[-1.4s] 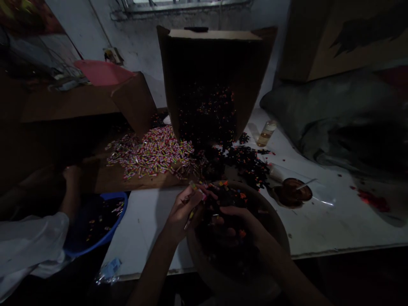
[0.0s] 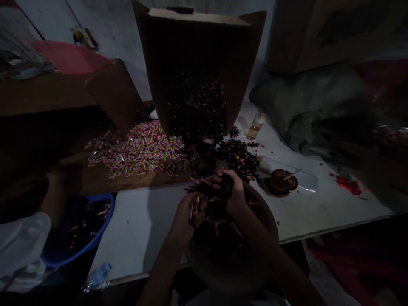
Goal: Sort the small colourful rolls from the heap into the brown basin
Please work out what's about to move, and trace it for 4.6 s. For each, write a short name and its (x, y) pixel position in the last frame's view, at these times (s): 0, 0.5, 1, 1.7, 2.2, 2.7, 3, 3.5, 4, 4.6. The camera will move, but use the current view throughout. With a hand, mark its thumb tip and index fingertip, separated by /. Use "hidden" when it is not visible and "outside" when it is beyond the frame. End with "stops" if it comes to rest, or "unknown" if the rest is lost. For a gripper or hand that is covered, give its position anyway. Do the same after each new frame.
handful of small colourful rolls: (194, 207) (198, 211) (196, 206) (191, 208) (191, 211) (191, 210) (193, 213) (195, 211) (169, 206) (198, 207)
bundle of black sticks with coloured tips: (223, 184) (222, 184) (224, 181) (225, 184) (225, 186) (221, 186) (224, 188) (223, 187) (250, 174) (235, 170)
left hand: (201, 193)/(201, 201) (204, 190)/(203, 201) (203, 191)/(199, 196) (207, 196)/(203, 201) (204, 197)/(201, 202) (200, 195)/(197, 198) (203, 198)/(199, 201) (203, 194)/(203, 197) (179, 189)/(178, 196) (198, 184)/(202, 200)
right hand: (222, 170)/(224, 175) (226, 167)/(228, 169) (230, 165)/(227, 168) (235, 167)/(236, 170) (235, 167)/(233, 171) (228, 170)/(231, 172) (230, 170)/(234, 172) (229, 169)/(231, 170) (254, 159)/(249, 162) (238, 155)/(236, 160)

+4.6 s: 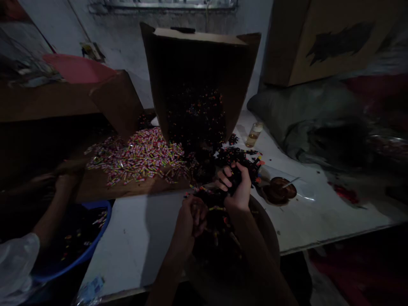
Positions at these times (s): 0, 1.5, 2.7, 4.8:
bundle of black sticks with coloured tips: (235, 178) (239, 188) (244, 189) (232, 189)
left hand: (197, 192)/(201, 208) (211, 210)/(207, 210) (221, 217)/(219, 215) (213, 208)/(213, 206)
right hand: (237, 164)/(235, 168) (248, 171)/(246, 176) (256, 175)/(251, 180) (235, 174)/(234, 180)

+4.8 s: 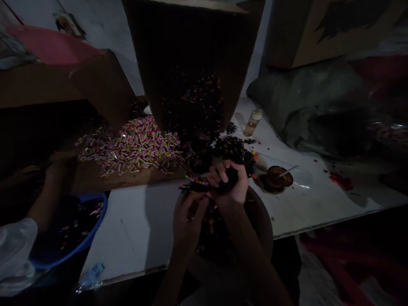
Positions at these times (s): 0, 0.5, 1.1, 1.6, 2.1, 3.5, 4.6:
bundle of black sticks with coloured tips: (227, 178) (225, 181) (225, 179) (225, 179) (225, 180) (218, 176) (230, 176)
left hand: (207, 199)/(208, 196) (203, 196)/(207, 208) (203, 196)/(209, 196) (202, 195)/(209, 194) (202, 196)/(210, 194) (198, 190)/(198, 188) (205, 194)/(195, 188)
right hand: (230, 163)/(229, 170) (226, 164)/(226, 172) (227, 165)/(227, 175) (227, 165)/(227, 174) (226, 166)/(226, 175) (221, 162)/(219, 159) (235, 153)/(231, 165)

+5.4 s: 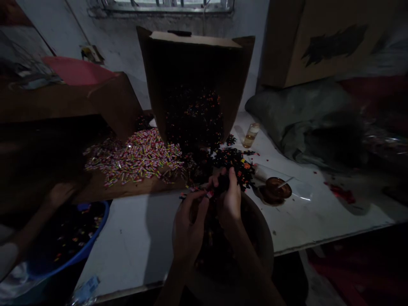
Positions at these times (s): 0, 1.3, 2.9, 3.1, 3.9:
left hand: (205, 199)/(206, 195) (204, 204)/(204, 201) (178, 182)/(170, 171) (179, 169)/(171, 162) (180, 168)/(178, 161)

